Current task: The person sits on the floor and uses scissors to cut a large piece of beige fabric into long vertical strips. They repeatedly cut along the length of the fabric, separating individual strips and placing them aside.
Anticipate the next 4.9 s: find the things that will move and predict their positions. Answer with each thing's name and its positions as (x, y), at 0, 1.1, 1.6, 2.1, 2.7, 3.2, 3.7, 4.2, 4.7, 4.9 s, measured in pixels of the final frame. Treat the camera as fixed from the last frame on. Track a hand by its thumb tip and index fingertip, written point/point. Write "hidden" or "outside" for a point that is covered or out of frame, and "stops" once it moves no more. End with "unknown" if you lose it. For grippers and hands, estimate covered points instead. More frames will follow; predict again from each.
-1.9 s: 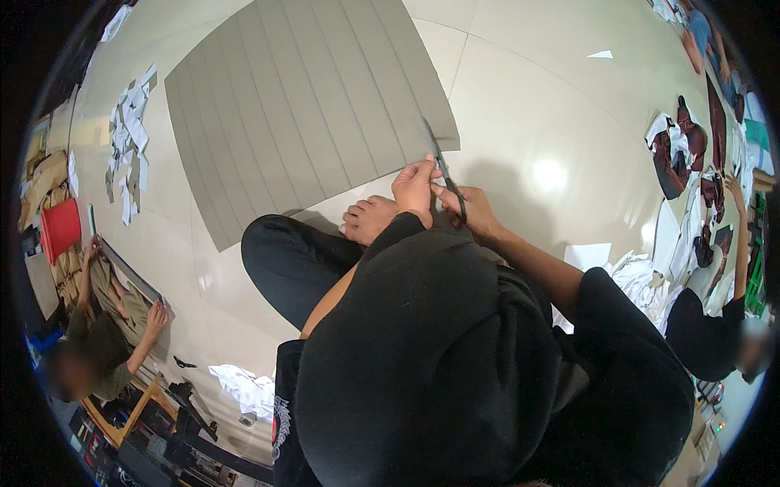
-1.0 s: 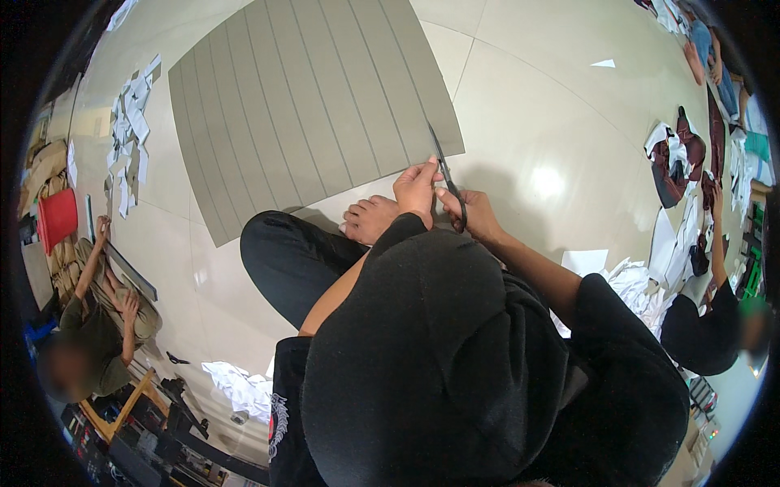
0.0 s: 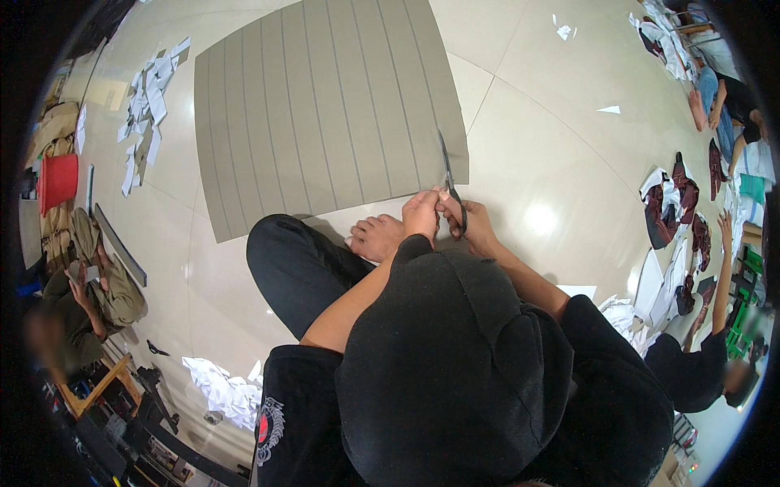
black-handled scissors: (448, 178) (450, 174) (448, 165) (447, 165) (446, 152) (446, 148) (445, 147) (444, 150) (442, 136) (443, 133)
right hand: (447, 195)/(447, 215) (448, 189)/(449, 210) (443, 178)/(449, 200) (442, 179)/(447, 200) (442, 162)/(448, 187) (440, 159)/(448, 182) (437, 158)/(446, 180) (437, 161)/(441, 181) (436, 145)/(448, 169) (434, 141)/(447, 166)

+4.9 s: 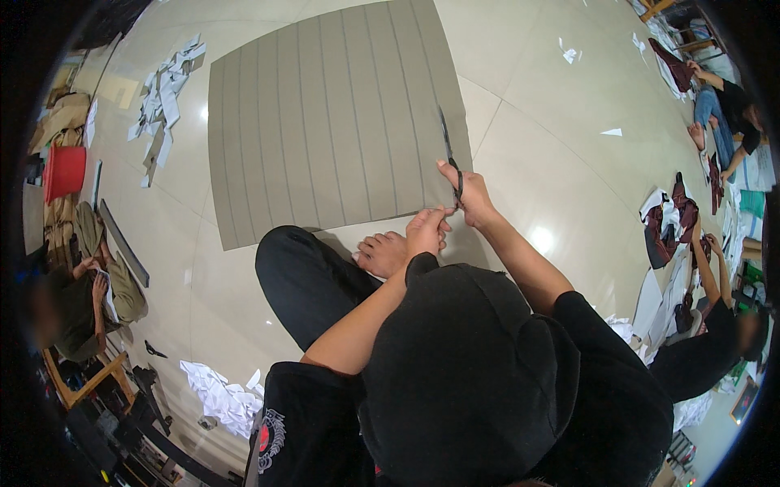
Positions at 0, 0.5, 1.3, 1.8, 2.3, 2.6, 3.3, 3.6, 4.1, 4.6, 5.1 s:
black-handled scissors: (451, 155) (449, 154) (451, 147) (448, 143) (448, 144) (447, 134) (447, 134) (445, 128) (443, 122) (443, 117) (441, 110)
right hand: (443, 162)/(454, 186) (442, 164)/(452, 183) (441, 154)/(451, 175) (437, 150)/(450, 170) (437, 151)/(446, 171) (437, 142)/(451, 161) (434, 142)/(447, 160) (433, 135)/(445, 154) (431, 129)/(447, 147) (431, 123)/(448, 141) (428, 115)/(445, 134)

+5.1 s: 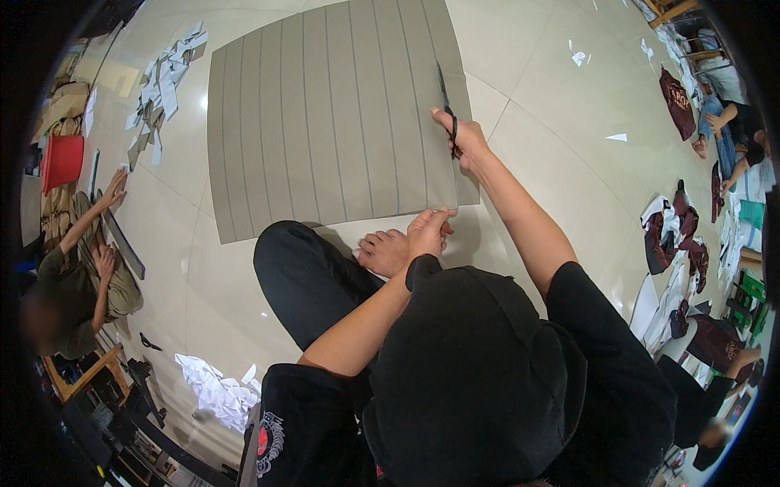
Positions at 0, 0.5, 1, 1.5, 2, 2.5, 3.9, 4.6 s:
black-handled scissors: (447, 107) (447, 104) (445, 98) (445, 87) (443, 85) (441, 74) (438, 62) (439, 53)
right hand: (434, 112)/(450, 132) (434, 109)/(449, 127) (431, 104)/(446, 120) (431, 91)/(444, 108) (429, 90)/(440, 105) (429, 80)/(440, 96) (424, 66)/(436, 81) (424, 58)/(434, 71)

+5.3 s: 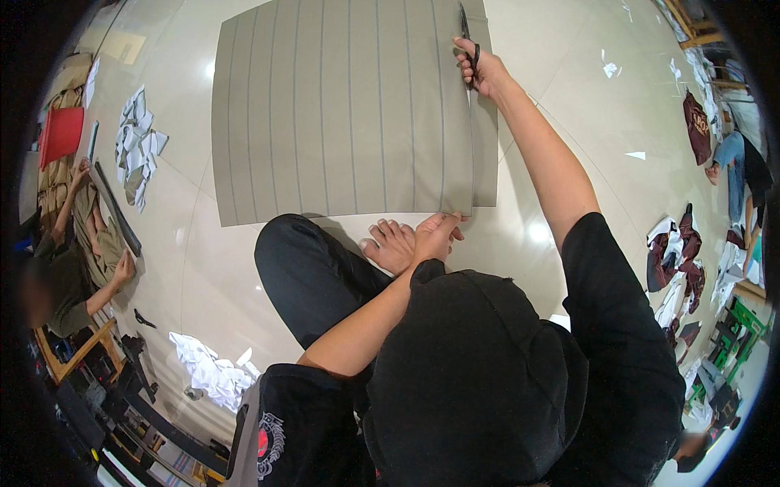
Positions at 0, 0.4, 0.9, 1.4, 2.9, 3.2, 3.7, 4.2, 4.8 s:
black-handled scissors: (468, 40) (467, 38) (467, 32) (466, 27) (468, 19) stops
left hand: (458, 213)/(465, 220) (458, 213)/(465, 221) (457, 214)/(464, 221) (458, 214)/(464, 222) (456, 215)/(463, 221) (458, 214)/(465, 221) (459, 216)/(466, 223) (458, 216)/(465, 223) (484, 231)/(489, 194)
right hand: (454, 41)/(462, 55) (452, 38)/(461, 52) (452, 32)/(460, 46) (450, 27)/(458, 40) (450, 13)/(461, 27) (453, 12)/(460, 24) (454, 9)/(459, 21) stops

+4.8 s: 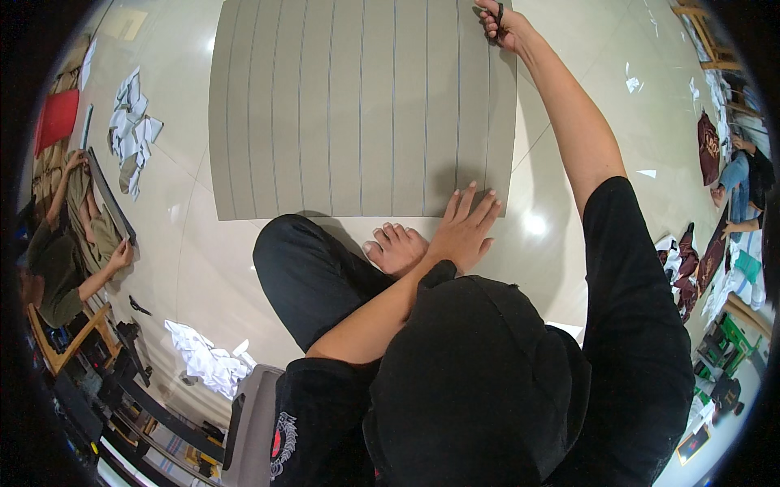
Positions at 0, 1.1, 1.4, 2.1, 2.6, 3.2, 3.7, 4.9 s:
black-handled scissors: (498, 12) (540, 74) (558, 160) (586, 220) (568, 226) (477, 43) outside (482, 236)
large lined beige fabric sheet: (355, 90) (355, 90) (355, 90) (355, 90) (355, 90) (340, 86) (335, 80) (360, 58)
beige fabric strip: (503, 103) (510, 127) (516, 148) (155, 157) (175, 137) stops
left hand: (490, 239)/(499, 203) (485, 232)/(501, 216) (496, 246)/(500, 240) (118, 159)/(91, 164) (340, 134)/(324, 97) (288, 126)/(254, 106) (282, 94)/(251, 76) (256, 137)/(238, 124)
right hand: outside/(482, 10) (527, 82)/(529, 98) (545, 161)/(542, 172) (378, 243)/(375, 231) (381, 241)/(378, 227) (466, 69)/(493, 63) outside (473, 255)/(480, 269)

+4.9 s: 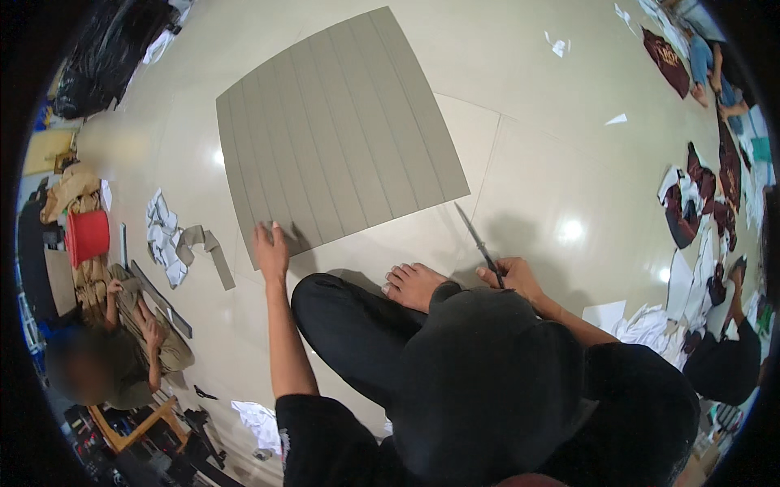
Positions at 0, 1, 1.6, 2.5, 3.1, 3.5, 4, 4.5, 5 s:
black-handled scissors: (484, 251) (464, 238) (464, 235) (461, 232) (462, 233) (462, 233) (459, 221) stops
left hand: (275, 225)/(259, 219) (431, 200)/(436, 208) (441, 199)/(444, 207) stops
right hand: (480, 270)/(495, 281) (461, 251)/(466, 270) (460, 246)/(464, 265) (456, 245)/(463, 265) (456, 247)/(465, 266) (456, 247)/(465, 265) (453, 232)/(462, 250) stops

